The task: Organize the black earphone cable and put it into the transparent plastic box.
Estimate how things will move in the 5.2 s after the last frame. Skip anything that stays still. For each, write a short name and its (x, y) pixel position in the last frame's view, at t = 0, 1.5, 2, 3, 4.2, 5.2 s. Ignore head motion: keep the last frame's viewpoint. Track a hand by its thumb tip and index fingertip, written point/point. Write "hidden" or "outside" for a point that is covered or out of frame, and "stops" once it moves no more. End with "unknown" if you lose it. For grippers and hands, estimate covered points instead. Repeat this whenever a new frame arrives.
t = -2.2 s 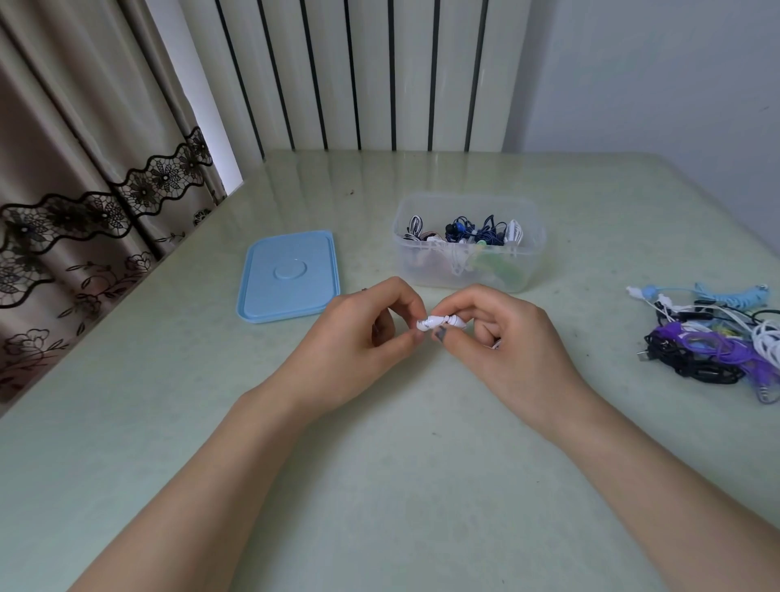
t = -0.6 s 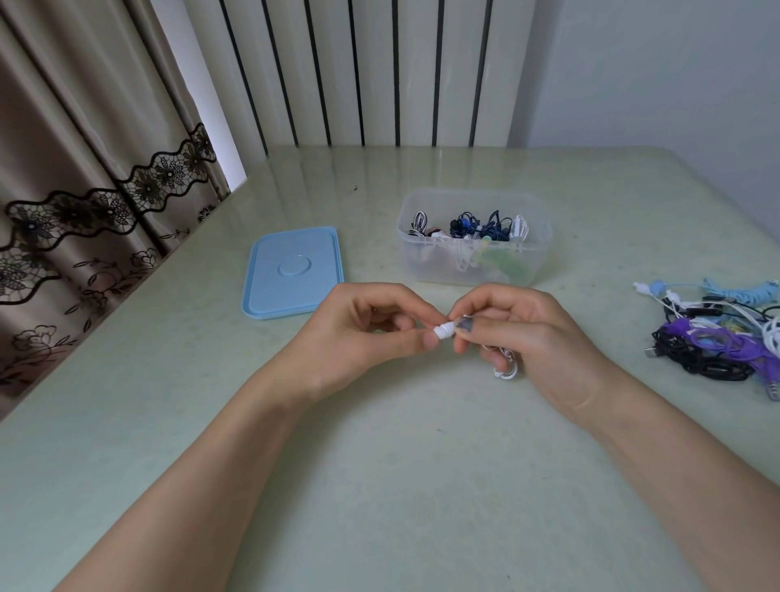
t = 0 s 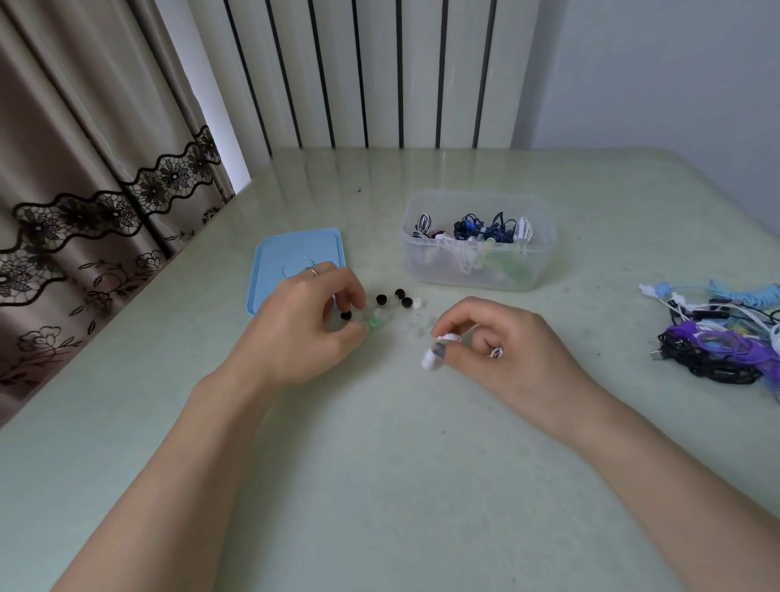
white earphones: (446, 349) (451, 331) (452, 331) (493, 344) (476, 185) (470, 220)
white ear tip: (428, 363) (446, 358) (446, 358) (465, 358) hidden hidden
white ear tip: hidden (431, 326) (438, 326) (452, 309) hidden hidden
left hand: (358, 324)/(363, 312) (439, 335)/(431, 328) (435, 333)/(441, 320) (462, 360)/(447, 326) (458, 173)/(455, 172) (538, 219)/(546, 216)
right hand: (440, 346)/(445, 350) (454, 328)/(449, 323) (458, 325)/(453, 322) (465, 316)/(465, 302) (481, 190)/(472, 187) (633, 237)/(601, 248)

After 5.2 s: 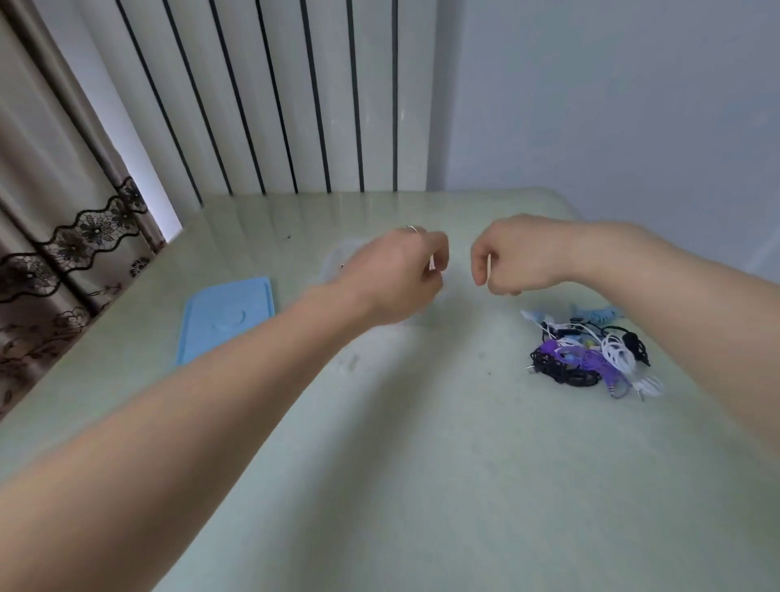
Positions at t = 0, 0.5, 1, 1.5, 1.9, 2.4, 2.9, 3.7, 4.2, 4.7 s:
black earphones: (563, 370) (557, 378) (551, 386) (451, 321) (433, 335) (439, 364) (398, 380) (383, 374) (381, 379) (402, 358)
left hand: (429, 268)/(437, 264) (481, 398)/(483, 363) (481, 406)/(477, 349) (442, 394)/(445, 335) (402, 375)/(400, 377) (368, 366)/(380, 370) (351, 365)/(338, 385) (266, 345)/(295, 341) (301, 338)/(310, 337) (310, 331)/(314, 332)
right hand: (500, 279)/(480, 288) (563, 359)/(546, 351) (516, 344)/(515, 348) (459, 298)/(435, 294) (448, 320)/(418, 312) (408, 347)/(409, 340) (367, 359)/(352, 360) (369, 371)/(351, 369) (353, 384)/(353, 383) (374, 352)/(358, 355)

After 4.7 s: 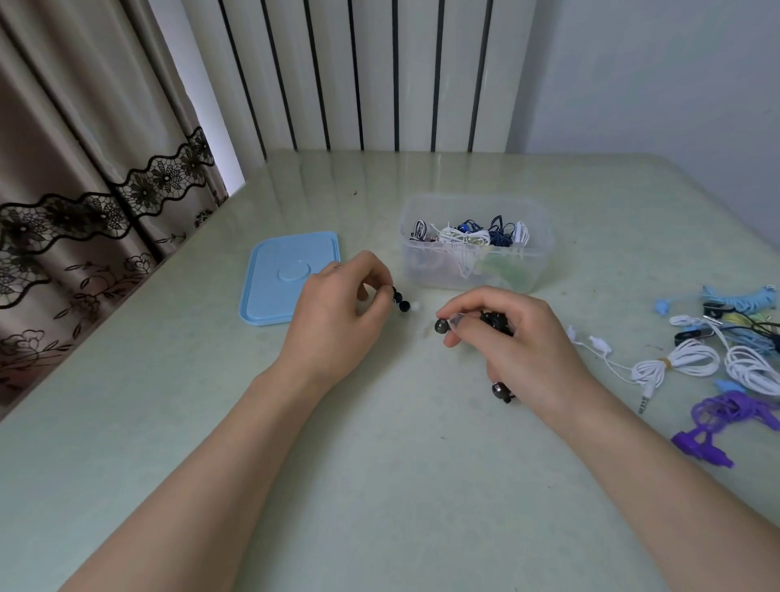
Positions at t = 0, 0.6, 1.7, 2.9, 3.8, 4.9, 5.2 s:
black earphones: (491, 328) (507, 325) (498, 331) (508, 337) (504, 340) (515, 347) (515, 351)
black ear tip: (394, 290) (445, 322) (440, 317) (445, 316) (446, 322) (453, 313) (462, 294)
left hand: (383, 288)/(388, 290) (441, 324)/(445, 324) (432, 321)/(441, 320) (441, 322)/(445, 319) (435, 325)/(430, 321) (450, 322)/(448, 307) (467, 335)/(436, 316)
right hand: (460, 317)/(443, 318) (469, 311)/(458, 300) (461, 318)/(456, 315) (463, 317)/(465, 320) (459, 324)/(461, 326) (466, 313)/(459, 319) (478, 299)/(472, 297)

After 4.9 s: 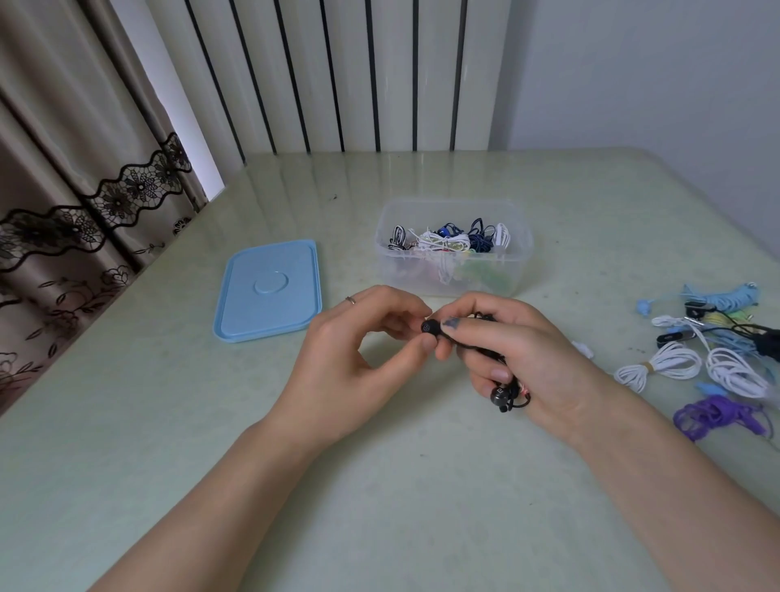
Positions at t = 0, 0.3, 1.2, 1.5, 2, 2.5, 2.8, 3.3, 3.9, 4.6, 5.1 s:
black earphones: (494, 359) (495, 362) (486, 356) (474, 357) (451, 359) (457, 360) (465, 362) (480, 362) (475, 369) (477, 372) (476, 376)
black ear tip: (429, 326) (440, 304) (447, 298) (455, 297) (438, 315) (421, 333) (410, 344) (422, 374) (427, 390) (430, 392) (420, 409)
black ear tip: hidden hidden (330, 323) (330, 323) (331, 322) (332, 321) (333, 320) (346, 297) (419, 327) stops
left hand: (427, 335)/(424, 320) (443, 350)/(411, 330) (466, 374)/(454, 353) (443, 351)/(439, 343) (422, 327)/(422, 328) (333, 310)/(341, 301) (321, 319)/(330, 318) (336, 298)/(340, 300) (412, 326)/(418, 324) (417, 332)/(429, 325) (411, 326)/(411, 319)
right hand: (443, 324)/(436, 331) (456, 308)/(449, 307) (464, 301)/(462, 295) (460, 306)/(463, 289) (437, 308)/(430, 310) (439, 307)/(433, 317) (442, 307)/(439, 318) (454, 304)/(447, 298) (441, 321)/(437, 321) (438, 320)/(444, 332) (432, 325)/(439, 337)

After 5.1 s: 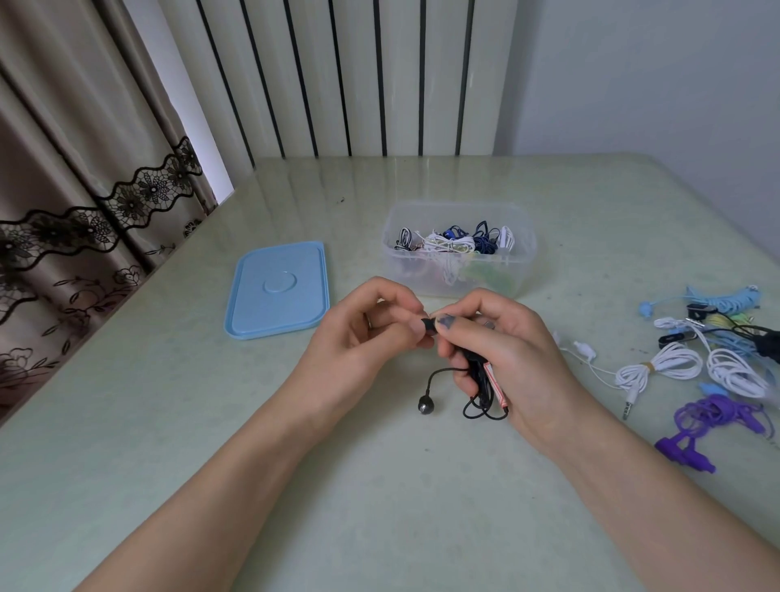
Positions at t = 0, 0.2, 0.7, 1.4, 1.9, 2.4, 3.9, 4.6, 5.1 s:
black ear tip: (425, 404) (428, 410) (422, 414) (421, 401) (411, 393) (411, 388) (422, 425) (426, 425) (432, 424)
black ear tip: (428, 326) (427, 328) (423, 330) (432, 320) (434, 317) (438, 314) (434, 327) (442, 323) (447, 319)
left hand: (417, 324)/(417, 317) (418, 333)/(416, 333) (413, 333)/(412, 336) (426, 320)/(415, 328) (424, 324)/(416, 329) (425, 323)/(423, 326) (436, 333)/(420, 332) (435, 316)/(430, 334) (431, 328)/(435, 327)
right hand: (437, 323)/(445, 334) (436, 326)/(444, 335) (432, 328)/(443, 340) (440, 318)/(453, 333) (439, 316)/(451, 333) (442, 316)/(451, 330) (443, 323)/(465, 340) (444, 321)/(449, 329) (449, 315)/(442, 318)

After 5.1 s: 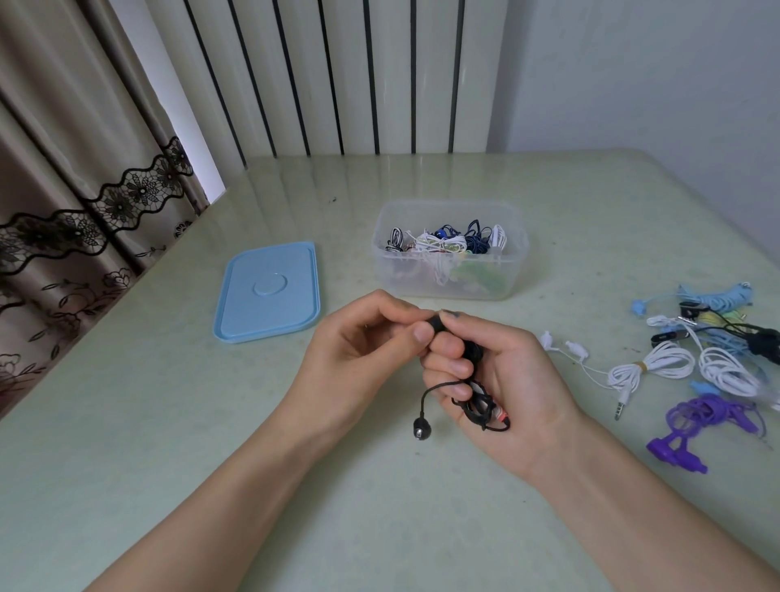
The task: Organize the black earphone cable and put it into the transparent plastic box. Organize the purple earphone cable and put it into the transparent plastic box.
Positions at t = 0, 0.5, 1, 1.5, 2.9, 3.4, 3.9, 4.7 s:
black earphones: (477, 388) (476, 394) (468, 387) (450, 379) (415, 242) hidden hidden hidden
white earphones with rubber band: (639, 367) (639, 367) (639, 367) (639, 367) (639, 367) (639, 367) (550, 400) (479, 383)
black ear tip: (435, 322) (433, 324) (422, 326) (406, 324) hidden hidden hidden hidden
left hand: (420, 331)/(424, 330) (420, 319)/(420, 316) (409, 329)/(411, 322) (397, 325)/(402, 327) (376, 226)/(391, 228) (447, 315)/(449, 315) (342, 337)/(346, 316) (319, 331)/(322, 335)
right hand: (438, 317)/(431, 320) (435, 315)/(436, 328) (434, 316)/(427, 333) (420, 336)/(404, 328) (446, 236)/(419, 229) (582, 351)/(591, 361) (514, 376)/(517, 345) (455, 332)/(431, 334)

